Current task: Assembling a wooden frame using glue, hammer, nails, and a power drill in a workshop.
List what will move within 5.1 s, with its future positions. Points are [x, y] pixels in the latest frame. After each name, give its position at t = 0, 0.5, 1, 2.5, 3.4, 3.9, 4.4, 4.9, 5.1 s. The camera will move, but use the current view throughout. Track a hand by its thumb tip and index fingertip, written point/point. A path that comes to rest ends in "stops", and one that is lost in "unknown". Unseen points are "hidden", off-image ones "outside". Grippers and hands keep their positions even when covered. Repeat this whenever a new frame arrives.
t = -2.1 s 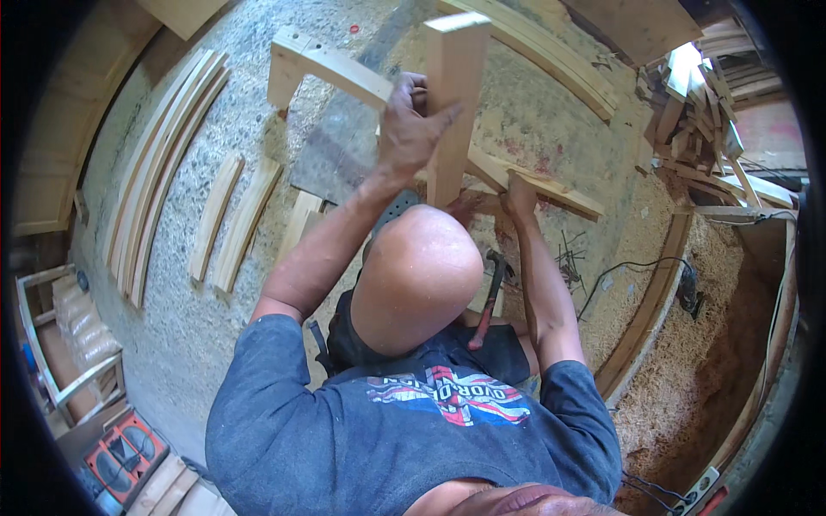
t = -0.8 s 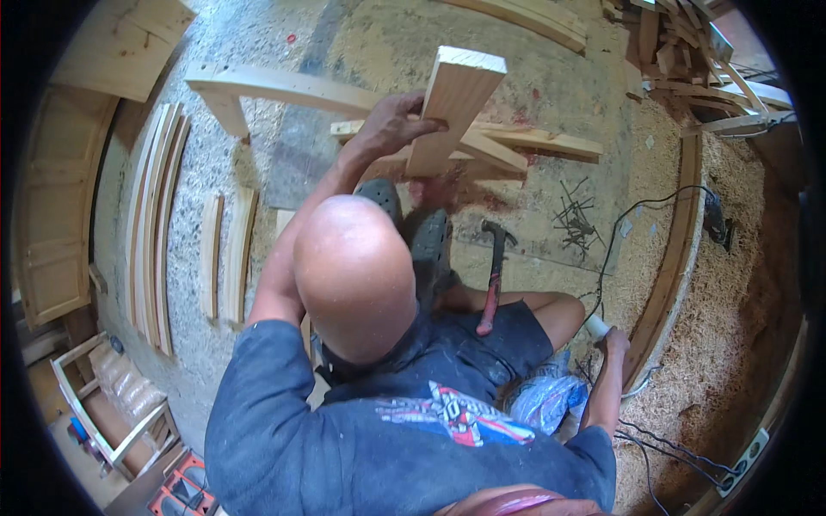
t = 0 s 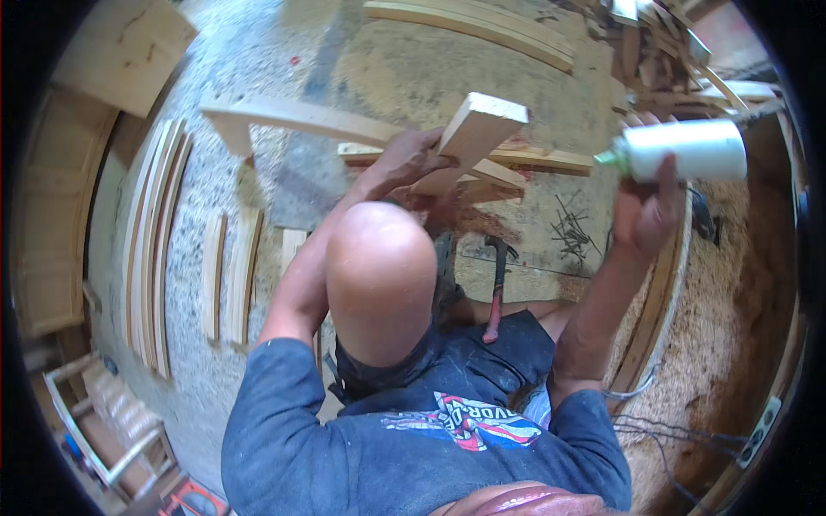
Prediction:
short wooden plank: [470, 142] [481, 153] [476, 146] [451, 152] [527, 183] [531, 161] [512, 177] [522, 170] [525, 170]
long wooden beam with attached leg: [348, 125] [348, 125] [348, 125] [348, 125] [395, 34] [441, 49] [433, 82] [444, 74] [449, 73]
white glue bottle with green nozzle: [678, 151] [528, 34] [600, 65] [610, 339] stops
left hand: [461, 166]/[462, 141] [461, 176]/[463, 152] [456, 173]/[457, 149] [439, 180]/[439, 163] [315, 69]/[296, 26] [353, 88]/[333, 37] [372, 110]/[358, 57] [379, 97]/[370, 49] [377, 97]/[369, 49]
right hand: [674, 162]/[671, 133] [526, 75]/[535, 51] [563, 88]/[576, 67] [492, 190]/[525, 144] [553, 181]/[556, 163] [542, 155]/[543, 137] [532, 165]/[539, 143] [543, 161]/[546, 143] [546, 164]/[551, 145]

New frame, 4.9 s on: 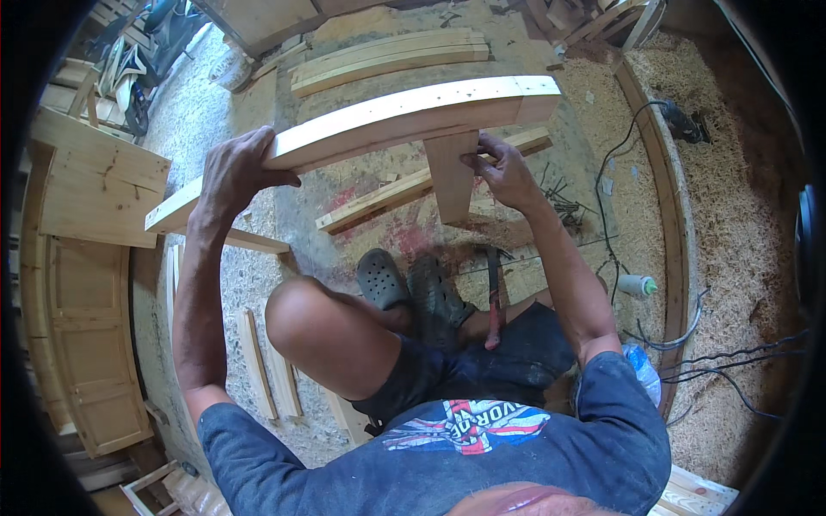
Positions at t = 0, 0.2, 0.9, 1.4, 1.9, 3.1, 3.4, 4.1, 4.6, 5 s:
long wooden beam with attached leg: [338, 134] [341, 131] [331, 128] [324, 139] [317, 142] [396, 117] [393, 117] stops
left hand: [296, 181]/[271, 149] [294, 182]/[269, 150] [410, 146]/[395, 93] [435, 143]/[423, 104] [433, 141]/[421, 109] [402, 146]/[412, 85] [396, 144]/[408, 84] [407, 151]/[399, 84] [403, 145]/[400, 84] [411, 145]/[406, 83]
right hand: [465, 157]/[463, 139] [470, 158]/[471, 138] [472, 156]/[472, 139] [477, 140]/[475, 118] [475, 143]/[475, 119] [578, 222]/[584, 225] [569, 216]/[575, 220] [603, 204]/[597, 202] [575, 224]/[574, 221] [570, 225]/[568, 217]

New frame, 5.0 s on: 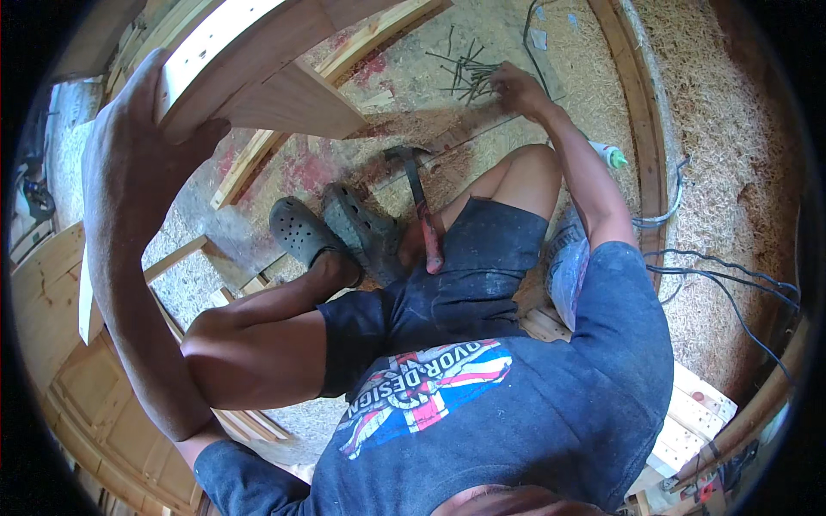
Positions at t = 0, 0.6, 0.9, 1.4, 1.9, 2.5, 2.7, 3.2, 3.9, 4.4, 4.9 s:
long wooden beam with attached leg: [194, 77] [108, 205] [140, 189] [138, 191] [142, 190] [140, 186] [140, 187] [141, 189] [140, 193] [142, 189] [130, 209]
long steel nail: hidden outside [191, 33] [97, 154] [160, 101] [125, 104] stops
long steel nail: hidden hidden outside [47, 151] [102, 116] [176, 59] [186, 54] [124, 104] [105, 114] [93, 138] [103, 136]
left hand: [208, 123]/[166, 55] [220, 105]/[186, 70] [236, 104]/[200, 85] [238, 101]/[212, 75] [237, 111]/[219, 82] [241, 102]/[214, 74] [243, 103]/[216, 75] [236, 103]/[216, 74] [222, 110]/[215, 78] [223, 109]/[214, 82] [240, 112]/[204, 84]
right hand: [498, 92]/[494, 84] outside outside [108, 72]/[139, 19] [166, 62]/[180, 29] outside outside [185, 34]/[215, 13] [173, 39]/[204, 14] [160, 44]/[187, 32] [171, 31]/outside

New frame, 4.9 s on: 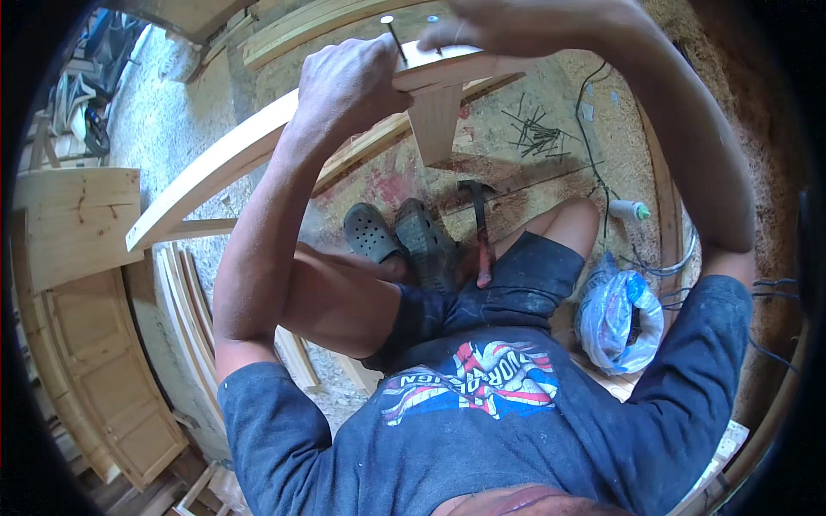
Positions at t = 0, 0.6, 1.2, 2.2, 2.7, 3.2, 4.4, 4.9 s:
long wooden beam with attached leg: [277, 126] [270, 119] [286, 117] [292, 114] [296, 108] [306, 100] [264, 130] [276, 120]
claw hammer with red handle: [481, 231] [486, 225] hidden hidden hidden [756, 120] hidden hidden
left hand: [407, 97]/[385, 67] [403, 96]/[374, 61] [411, 94]/[386, 67] [414, 94]/[395, 64] [416, 94]/[392, 60] [416, 92]/[392, 60] [400, 87]/[357, 67] [402, 87]/[356, 70]
right hand: [461, 24]/[462, 1] [469, 224]/[473, 216] [702, 34]/outside unknown

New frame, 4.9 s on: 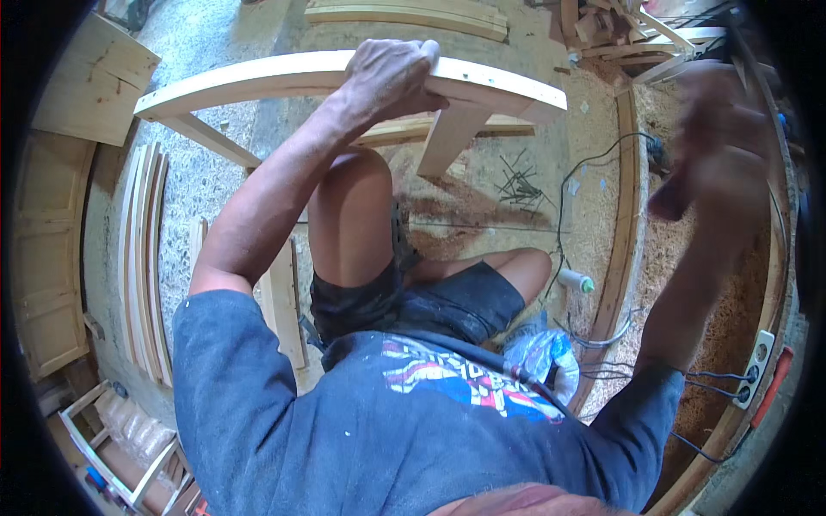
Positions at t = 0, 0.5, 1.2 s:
long wooden beam with attached leg: [329, 72] [339, 65] [374, 73]
claw hammer with red handle: [703, 135] [736, 149] [527, 329]
left hand: [440, 98]/[414, 67] [448, 98]/[426, 67] [370, 92]/[345, 52]
right hand: [616, 103]/[612, 70] [739, 110]/[709, 107] [537, 317]/[545, 310]

